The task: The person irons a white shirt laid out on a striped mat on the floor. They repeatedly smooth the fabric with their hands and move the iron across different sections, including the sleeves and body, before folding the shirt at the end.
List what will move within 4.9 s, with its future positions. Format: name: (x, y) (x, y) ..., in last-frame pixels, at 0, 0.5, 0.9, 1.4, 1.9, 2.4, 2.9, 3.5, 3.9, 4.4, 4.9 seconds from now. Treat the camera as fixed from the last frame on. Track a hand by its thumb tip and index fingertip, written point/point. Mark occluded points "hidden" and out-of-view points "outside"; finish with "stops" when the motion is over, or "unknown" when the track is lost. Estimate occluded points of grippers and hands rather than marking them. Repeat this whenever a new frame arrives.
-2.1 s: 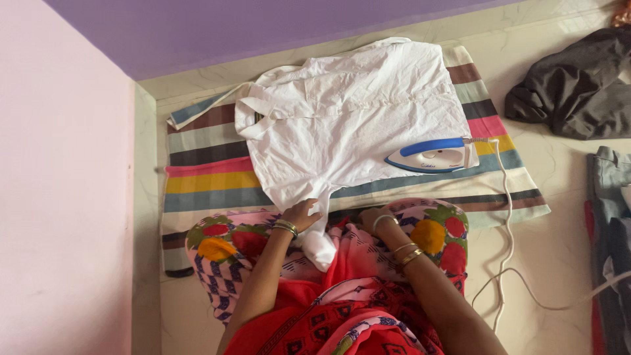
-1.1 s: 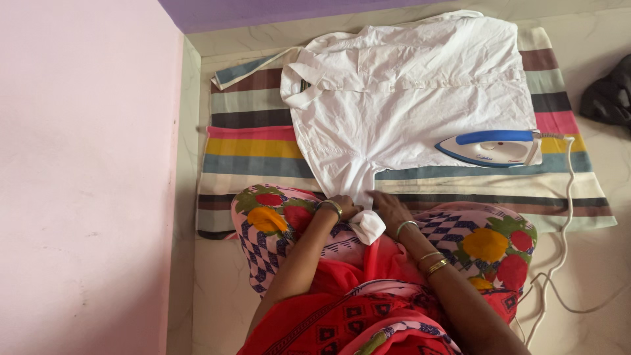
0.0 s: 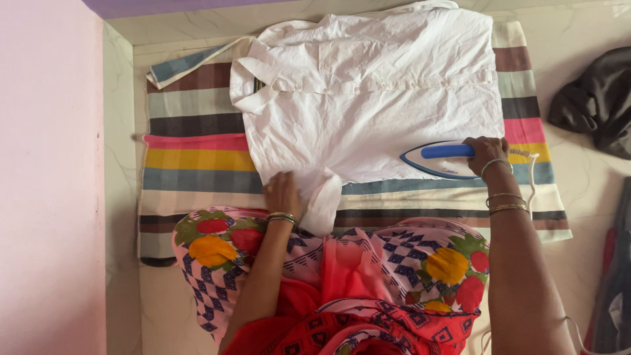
blue and white iron: (449, 159) (406, 158) (392, 159) (397, 162) (364, 164) (350, 159) (310, 156) (293, 165) (252, 159) (243, 160) (244, 164)
left hand: (304, 185)/(295, 171) (313, 221)/(327, 204) (338, 220)/(338, 188) (328, 205)/(331, 188) (326, 206)/(327, 187) (324, 207)/(327, 188) (291, 202)/(287, 184) (242, 167)/(234, 167) (229, 172)/(228, 169) (231, 177)/(227, 172) (230, 177)/(227, 173)
right hand: (468, 158)/(465, 149) (426, 151)/(418, 146) (407, 155)/(403, 146) (417, 158)/(412, 152) (386, 158)/(379, 151) (363, 156)/(369, 145) (324, 152)/(331, 144) (306, 165)/(312, 149) (264, 158)/(275, 145) (257, 159)/(263, 143) (258, 163)/(264, 147)

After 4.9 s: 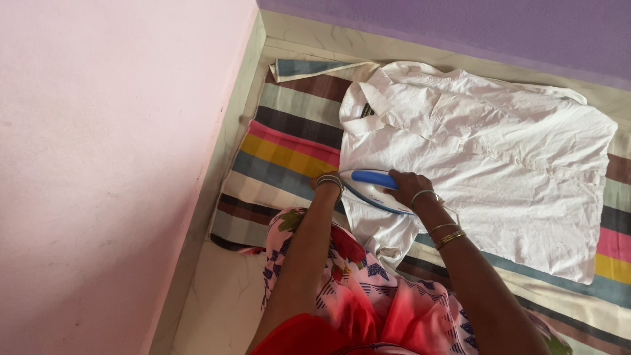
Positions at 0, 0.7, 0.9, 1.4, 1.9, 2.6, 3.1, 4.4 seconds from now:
blue and white iron: (378, 188) (378, 178) (372, 164) (392, 167) (406, 171) (421, 165) (426, 178) (469, 191)
right hand: (384, 192)/(392, 179) (383, 180)/(397, 172) (377, 166)/(392, 163) (393, 170)/(412, 170) (405, 174)/(424, 176) (420, 169)/(439, 174) (427, 182)/(446, 186) (469, 193)/(489, 202)

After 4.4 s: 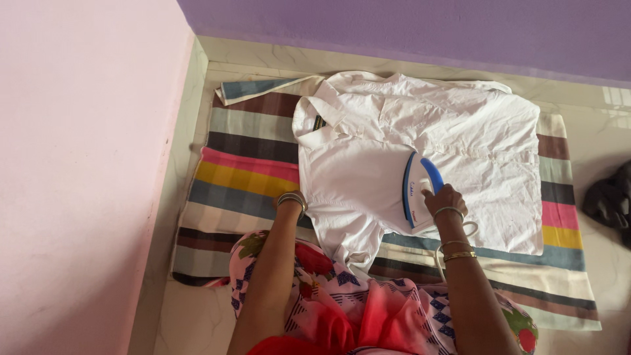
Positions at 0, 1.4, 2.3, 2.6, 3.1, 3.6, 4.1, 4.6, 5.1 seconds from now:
blue and white iron: (422, 188) (463, 186) (463, 193) (464, 192) (475, 180) (494, 193) (506, 193) (497, 195) (498, 191)
right hand: (422, 191)/(441, 196) (461, 187)/(480, 191) (463, 194)/(481, 198) (466, 187)/(468, 197) (476, 170)/(478, 185) (498, 186)/(499, 202) (515, 182)/(513, 198) (498, 189)/(502, 203) (501, 180)/(503, 196)

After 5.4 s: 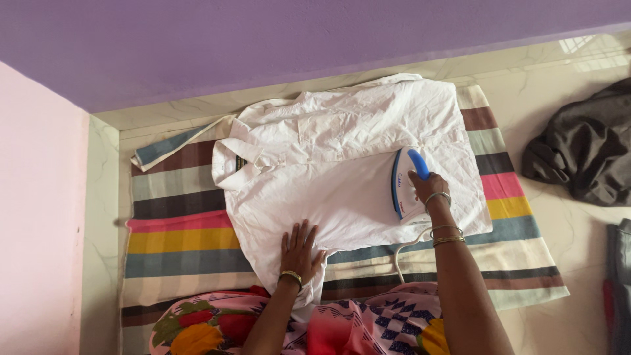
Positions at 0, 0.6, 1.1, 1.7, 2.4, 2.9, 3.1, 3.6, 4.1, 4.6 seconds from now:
blue and white iron: (411, 182) (409, 179) (440, 185) (450, 171) (467, 192) (489, 207) (490, 228) (460, 240) (405, 243) (384, 242)
left hand: (323, 252)/(314, 225) (322, 252)/(313, 225) (324, 251)/(315, 223) (323, 251)/(314, 223) (323, 252)/(313, 225) (323, 253)/(314, 226) (320, 253)/(312, 227) (323, 264)/(314, 236) (327, 323)/(322, 296) (324, 311)/(316, 300)
right hand: (410, 171)/(418, 186) (409, 171)/(419, 183) (441, 177)/(448, 190) (453, 157)/(459, 173) (468, 187)/(474, 202) (495, 207)/(508, 196) (506, 224)/(494, 212) (467, 235)/(456, 224) (410, 235)/(400, 223) (388, 235)/(385, 226)

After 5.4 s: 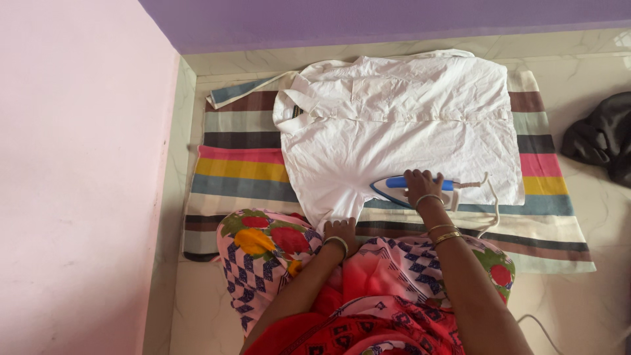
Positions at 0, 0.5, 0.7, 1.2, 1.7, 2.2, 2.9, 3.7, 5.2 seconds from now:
blue and white iron: (412, 190) (427, 168) (434, 165) (454, 155) (510, 167) (527, 202) (593, 253) outside (619, 237)
left hand: (368, 242)/(351, 222) (366, 242)/(351, 223) (366, 242)/(351, 221) (366, 243)/(351, 222) (368, 242)/(353, 223) (364, 240)/(357, 222) (363, 238)/(358, 220) (361, 236)/(356, 220) (332, 242)/(330, 214)
right hand: (405, 193)/(407, 178) (421, 162)/(447, 157) (433, 161)/(455, 144) (449, 157)/(459, 137) (502, 167)/(519, 149) (517, 201)/(527, 180) (573, 256)/(588, 265) (564, 243)/(591, 243) (492, 230)/(502, 222)

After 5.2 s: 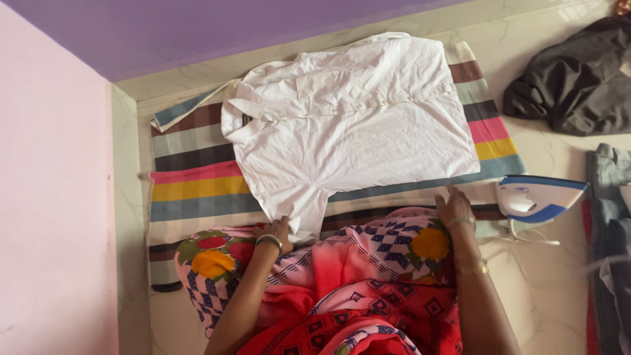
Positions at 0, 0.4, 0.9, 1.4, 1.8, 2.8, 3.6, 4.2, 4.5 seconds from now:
white shirt: (348, 123) (339, 112) (338, 107) (357, 155) (357, 172) (355, 177) (340, 178) stops
left hand: (290, 244)/(285, 217) (252, 200)/(248, 193) (221, 179)/(212, 166) (225, 265)/(230, 250) (291, 302)/(285, 282) (263, 184)/(251, 178) (224, 189)/(213, 186) (253, 175)/(244, 156) (321, 235)/(324, 204)
right hand: (439, 199)/(446, 190) (439, 162)/(443, 157) (447, 139)/(454, 132) (502, 188)/(521, 177) (481, 215)/(490, 222) (370, 197)/(381, 176) (363, 219)/(369, 192) (364, 222)/(370, 193) (369, 199)/(377, 176)

